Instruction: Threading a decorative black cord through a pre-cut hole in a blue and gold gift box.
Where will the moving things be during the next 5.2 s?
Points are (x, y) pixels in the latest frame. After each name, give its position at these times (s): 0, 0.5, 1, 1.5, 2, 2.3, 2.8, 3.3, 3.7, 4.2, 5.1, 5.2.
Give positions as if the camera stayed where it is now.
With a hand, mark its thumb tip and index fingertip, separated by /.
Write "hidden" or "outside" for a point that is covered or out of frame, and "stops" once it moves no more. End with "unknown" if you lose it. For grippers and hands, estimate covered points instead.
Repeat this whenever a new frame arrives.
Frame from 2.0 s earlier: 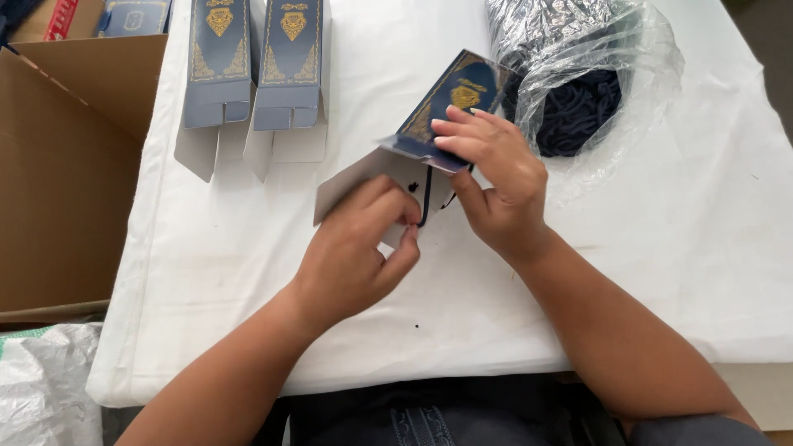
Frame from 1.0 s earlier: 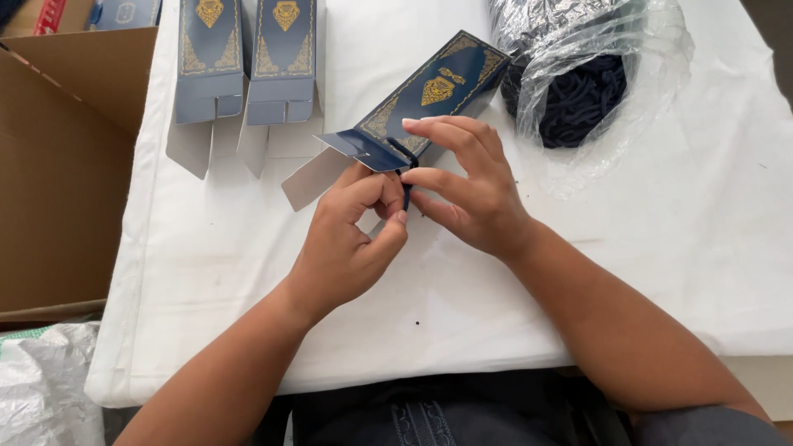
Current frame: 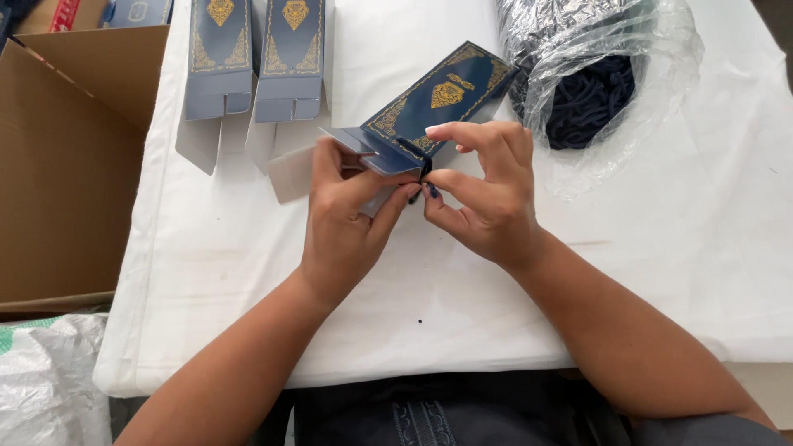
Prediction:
blue and gold gift box: (434, 108) (440, 110) (444, 114) (440, 112) (447, 114) (449, 113) (451, 110) (449, 106) (447, 108) stops
black cord: (425, 173) (417, 193) (410, 184) (406, 170) (421, 173) (422, 172) (417, 179) (413, 171) (411, 170) (412, 178) (408, 189) (408, 190)
left hand: (412, 180)/(408, 175) (405, 179)/(381, 159) (409, 188)/(394, 181) (407, 189)/(382, 169) (398, 191)/(392, 166) (400, 190)/(397, 165) (397, 182)/(393, 185) (407, 177)/(406, 172) (402, 169)/(396, 177) (398, 183)/(394, 189) (390, 198)/(382, 201) (391, 198)/(381, 201)
right hand: (422, 175)/(428, 183) (408, 183)/(408, 191) (424, 171)/(425, 180) (403, 164)/(412, 170) (410, 183)/(406, 174) (412, 177)/(410, 173) (414, 177)/(421, 179) (424, 168)/(419, 172) (419, 171)/(412, 174) (419, 169)/(405, 169) (416, 175)/(423, 185) (415, 179)/(418, 185)

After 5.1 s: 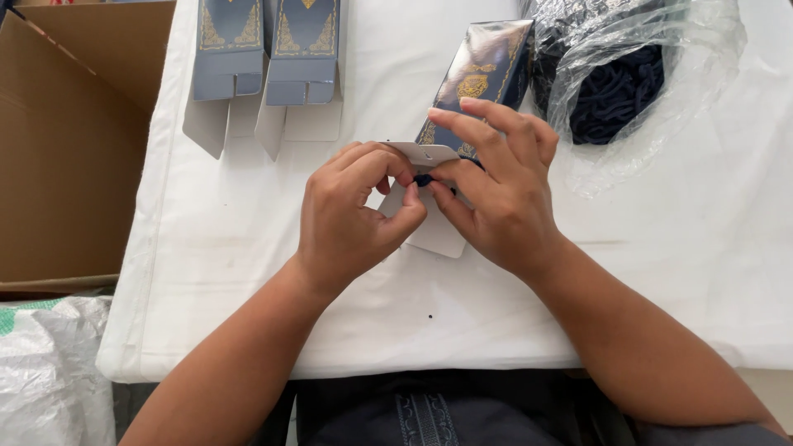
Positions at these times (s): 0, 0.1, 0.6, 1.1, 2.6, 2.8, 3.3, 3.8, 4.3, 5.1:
black cord: (425, 180) (425, 180) (435, 174) (428, 180) (423, 188) (422, 188) (433, 180) (432, 180) (425, 179) (458, 157)
left hand: (405, 188)/(398, 191) (407, 188)/(397, 192) (426, 179)/(427, 171) (407, 177)/(409, 187) (410, 193)/(420, 187) (408, 195)/(415, 186) (425, 184)/(424, 175) (419, 176)/(419, 175) (403, 182)/(394, 190) (431, 183)/(432, 174)
right hand: (433, 165)/(440, 176) (433, 170)/(435, 176) (444, 165)/(436, 160) (440, 169)/(439, 169) (443, 168)/(438, 180) (442, 169)/(432, 180) (439, 173)/(437, 178) (442, 175)/(440, 176) (426, 174)/(427, 184) (434, 172)/(430, 174)

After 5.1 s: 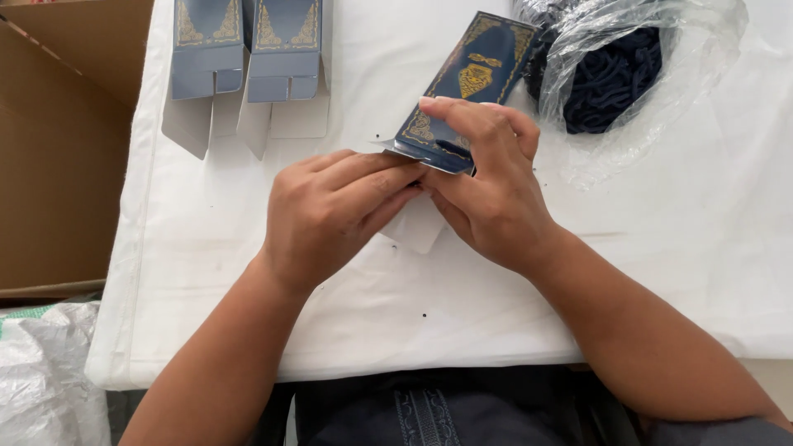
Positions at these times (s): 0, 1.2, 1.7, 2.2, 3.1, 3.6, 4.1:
blue and gold gift box: (462, 97) (466, 108) (464, 110) (467, 108) (470, 125) (466, 115) (465, 127)
black cord: (446, 152) (406, 197) (406, 201) (407, 208) (399, 209) (406, 203) (436, 181)
left hand: (419, 180)/(420, 171) (401, 187)/(403, 191) (396, 196)/(390, 202) (413, 199)/(401, 207) (392, 204)/(392, 209) (401, 215)/(394, 199) (379, 239)/(417, 154)
right hand: (422, 169)/(419, 171) (427, 180)/(422, 197) (433, 183)/(431, 203) (420, 188)/(427, 198) (429, 190)/(434, 209) (397, 204)/(407, 186) (430, 189)/(455, 181)

